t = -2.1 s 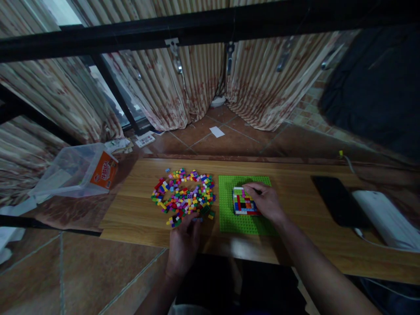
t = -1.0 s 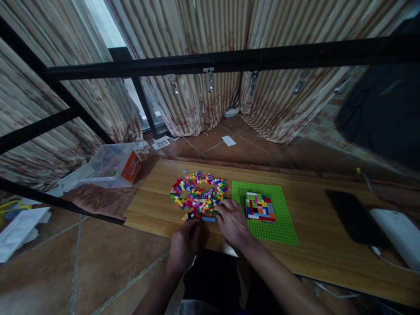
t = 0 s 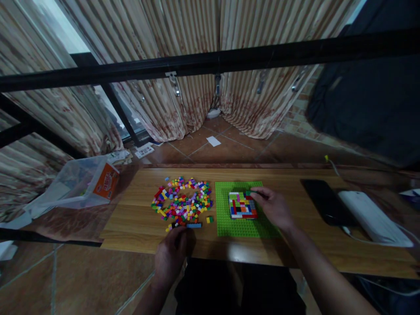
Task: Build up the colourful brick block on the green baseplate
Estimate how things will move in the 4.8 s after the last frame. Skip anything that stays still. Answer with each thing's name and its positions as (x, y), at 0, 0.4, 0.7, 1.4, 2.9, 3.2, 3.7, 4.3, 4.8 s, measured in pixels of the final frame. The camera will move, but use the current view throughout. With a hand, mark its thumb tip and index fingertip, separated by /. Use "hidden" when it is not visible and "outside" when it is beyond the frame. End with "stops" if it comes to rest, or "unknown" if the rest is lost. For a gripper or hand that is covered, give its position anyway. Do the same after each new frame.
long light blue brick: (194, 226) (194, 226) (194, 226) (194, 226) (194, 226) (194, 226) (194, 226) (205, 227) (219, 220)
left hand: (184, 235)/(186, 230) (185, 234)/(186, 230) (185, 234)/(186, 230) (187, 236)/(189, 231) (250, 230)/(246, 205) (217, 246)/(218, 224) (190, 233)/(194, 226) (203, 231)/(206, 223) (217, 224)/(222, 219)
right hand: (252, 193)/(250, 191) (251, 192)/(248, 192) (250, 193)/(247, 193) (250, 194)/(246, 193) (256, 194)/(247, 191) (254, 195)/(247, 191) (253, 196)/(248, 192) (261, 193)/(254, 192) (260, 193)/(253, 193)

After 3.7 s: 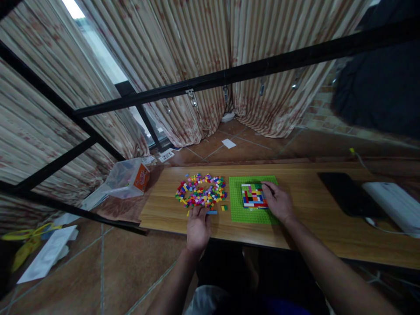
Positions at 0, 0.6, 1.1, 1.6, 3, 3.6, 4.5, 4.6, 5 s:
long light blue brick: (212, 213) (220, 211) (232, 205) (257, 191) (258, 190) stops
left hand: (207, 216)/(211, 211) (218, 214)/(220, 208) (229, 208)/(234, 204) (254, 193)/(257, 191) (250, 189)/(251, 187) (250, 188)/(251, 187) (214, 209)/(217, 204) (209, 212)/(212, 208) (211, 215)/(215, 212)
right hand: (263, 186)/(260, 184) (271, 182)/(266, 183) (270, 183)/(264, 184) (269, 182)/(263, 184) (264, 187)/(264, 192) (262, 187)/(265, 190) (272, 183)/(267, 190) (272, 184)/(267, 190) (268, 186)/(266, 191)

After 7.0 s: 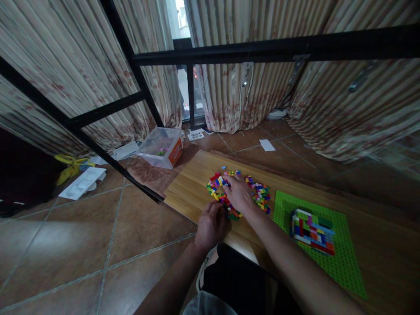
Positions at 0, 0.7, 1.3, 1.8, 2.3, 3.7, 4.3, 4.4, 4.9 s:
long white brick: (220, 179) (244, 207) (245, 214) (250, 217) (248, 216) (252, 220) stops
long yellow brick: (224, 183) (249, 211) (249, 219) (253, 221) (252, 219) (325, 223) stops
small dark blue brick: hidden (251, 207) (253, 216) (257, 219) (260, 217) hidden hidden hidden hidden
left hand: (222, 215)/(226, 207) (251, 213)/(251, 217) (253, 220)/(250, 223) (262, 225)/(258, 225) (257, 222)/(251, 224) (257, 228)/(252, 229) stops
right hand: (226, 185)/(222, 178) (255, 219)/(253, 214) (261, 217)/(256, 210) (258, 219)/(251, 222) (264, 219)/(258, 210) (337, 227)/(323, 223) (336, 226)/(323, 229) (336, 225)/(323, 230) (343, 219)/(331, 217)

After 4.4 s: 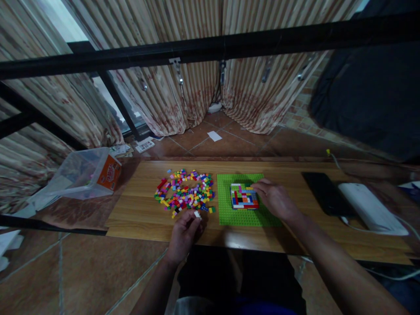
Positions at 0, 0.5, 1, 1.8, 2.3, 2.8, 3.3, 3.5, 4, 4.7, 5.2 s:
long white brick: (197, 214) (197, 214) (197, 213) (211, 213) (202, 220) stops
small dark brick: hidden hidden hidden hidden hidden (207, 204) (223, 194) (227, 190) (231, 188) (230, 189) hidden
left hand: (203, 218)/(200, 219) (202, 218)/(200, 220) (203, 217)/(201, 215) (213, 214)/(212, 214) (199, 221)/(204, 214) (208, 206)/(212, 205) (231, 194)/(229, 196) (233, 189)/(232, 194) (236, 188)/(235, 192) (234, 187)/(233, 191) (235, 187)/(233, 189)
right hand: (255, 188)/(251, 194) (258, 181)/(255, 182) (248, 183)/(249, 181) (272, 182)/(264, 184) (265, 184)/(260, 185) (264, 184)/(258, 186) (261, 186)/(257, 185) (260, 186)/(256, 185) (260, 186)/(256, 185) stops

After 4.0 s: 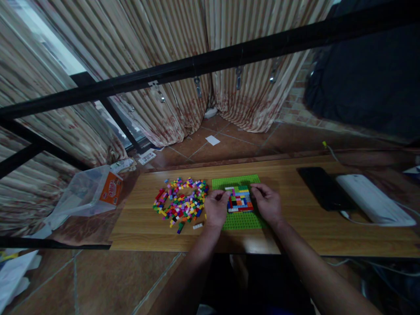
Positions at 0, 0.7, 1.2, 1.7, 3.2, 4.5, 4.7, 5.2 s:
long white brick: (198, 226) (198, 226) (198, 226) (198, 226) (198, 226) (196, 229) (197, 230) (231, 222)
left hand: (229, 192)/(229, 196) (228, 192)/(227, 196) (229, 191)/(228, 193) (225, 190)/(226, 192) (233, 230)/(224, 206) (143, 211)/(140, 202) (144, 208)/(143, 200) (146, 206)/(146, 201)
right hand: (253, 188)/(250, 187) (252, 188)/(249, 187) (251, 189)/(248, 188) (250, 190)/(247, 189) (232, 172)/(232, 170) (198, 229)/(194, 227) (198, 229)/(197, 232) (234, 227)/(231, 224)

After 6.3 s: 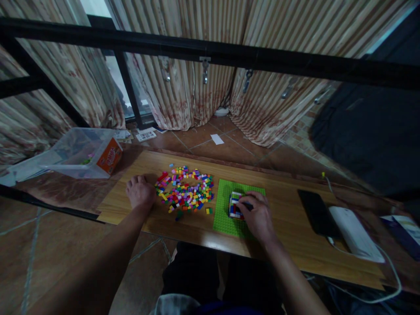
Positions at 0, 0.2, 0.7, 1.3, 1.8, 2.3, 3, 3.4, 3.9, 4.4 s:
long white brick: (238, 204) (237, 204) (237, 203) (237, 196) stops
right hand: (239, 202)/(238, 203) (239, 202)/(239, 204) (239, 203)/(239, 203) (237, 197)/(241, 191) (236, 197)/(240, 193) (259, 195)/(254, 193) (212, 214)/(208, 207) (201, 211)/(198, 206) (199, 208)/(196, 204) (201, 212)/(197, 207)

